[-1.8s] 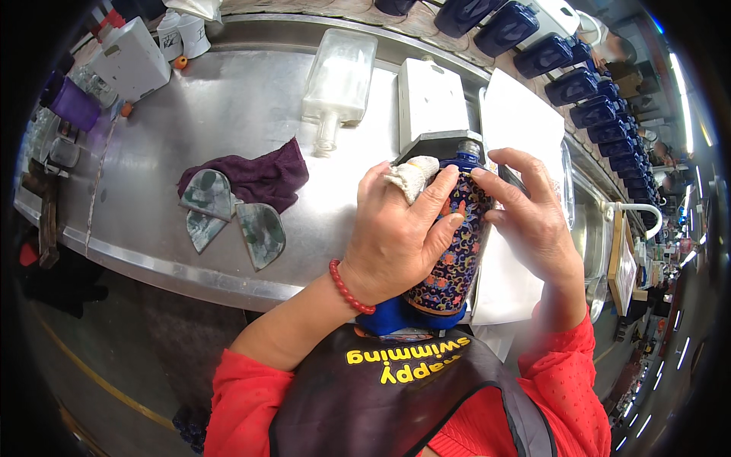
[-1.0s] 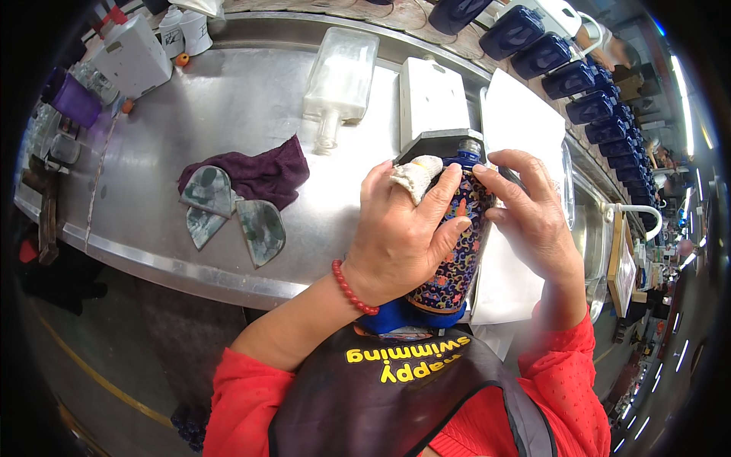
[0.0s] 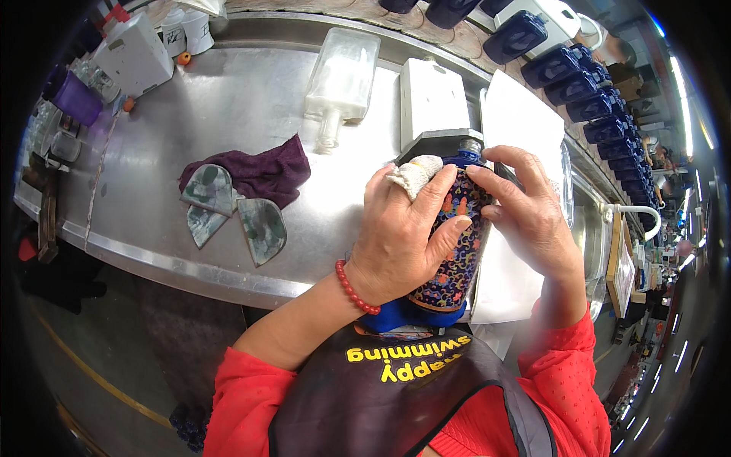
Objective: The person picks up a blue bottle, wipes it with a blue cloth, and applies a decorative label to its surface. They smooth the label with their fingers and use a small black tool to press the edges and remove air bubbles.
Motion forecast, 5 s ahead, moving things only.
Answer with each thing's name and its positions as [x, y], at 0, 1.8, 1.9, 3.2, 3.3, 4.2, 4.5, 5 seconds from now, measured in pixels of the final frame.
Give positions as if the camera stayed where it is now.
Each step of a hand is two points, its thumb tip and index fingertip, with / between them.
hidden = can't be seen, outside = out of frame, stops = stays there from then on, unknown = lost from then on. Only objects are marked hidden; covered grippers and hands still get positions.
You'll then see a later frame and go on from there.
blue bottle with decorative label: [452, 231] [455, 233] [456, 235] [440, 221] [441, 223] [444, 226] [449, 228] [451, 229]
small black scraper tool: [507, 175] hidden hidden [471, 282] [472, 283] hidden hidden hidden
left hand: [466, 222]/[452, 168] [457, 227]/[458, 172] [455, 231]/[459, 176] [416, 290]/[444, 253] [415, 291]/[443, 253] [413, 291]/[450, 268] [433, 305]/[445, 252] [459, 231]/[446, 156]
right hand: [493, 213]/[475, 171] [481, 235]/[499, 188] [482, 238]/[500, 192] [441, 293]/[450, 277] [440, 292]/[452, 279] [464, 235]/[483, 190] [468, 225]/[486, 177] [466, 226]/[488, 177]

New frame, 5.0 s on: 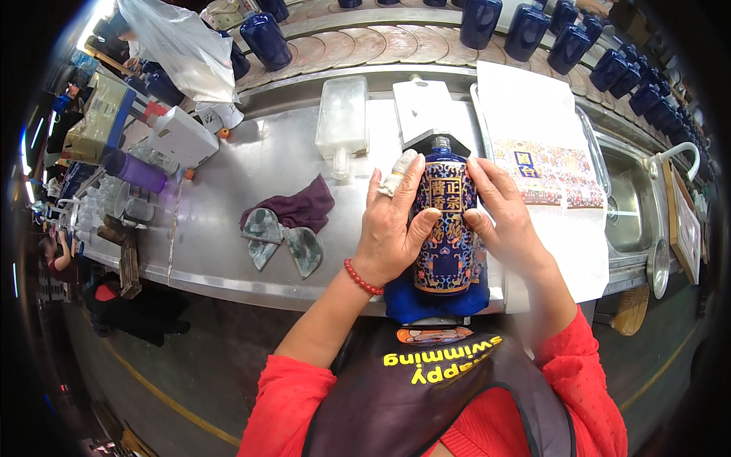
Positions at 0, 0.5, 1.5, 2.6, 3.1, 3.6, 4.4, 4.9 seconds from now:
small black scraper tool: hidden hidden [525, 258] hidden hidden hidden hidden [513, 206]
left hand: [442, 218]/[420, 158] [445, 217]/[433, 161] [454, 353]/[467, 308] [423, 278]/[439, 254] [449, 306]/[423, 224] [445, 333]/[453, 256] [464, 236]/[436, 161] [443, 211]/[431, 183]
right hand: [462, 214]/[470, 164] [464, 212]/[473, 159] [518, 256]/[516, 240] [459, 284]/[465, 247] [461, 283]/[464, 249] [461, 285]/[463, 251] [461, 289]/[463, 253] [510, 200]/[507, 186]

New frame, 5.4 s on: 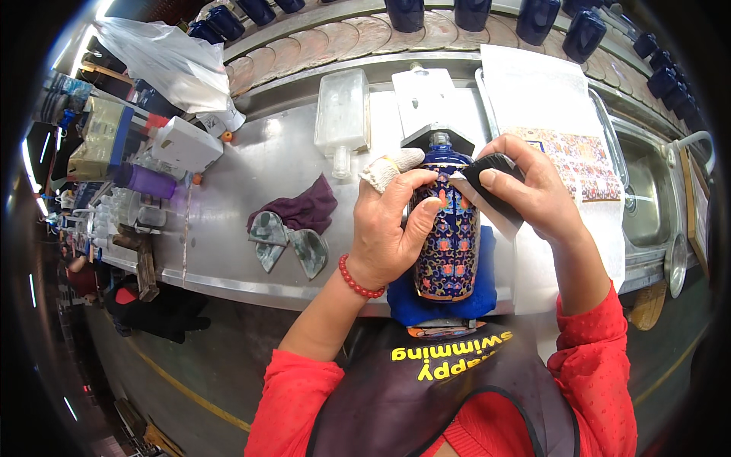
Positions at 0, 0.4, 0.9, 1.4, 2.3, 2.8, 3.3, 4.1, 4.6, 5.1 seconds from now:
left hand: [440, 203]/[431, 174] [441, 200]/[434, 170] [445, 191]/[425, 173] [430, 188]/[421, 175] [434, 176]/[425, 168] [433, 177]/[418, 167] [434, 180]/[419, 165] [433, 176]/[417, 164] stops

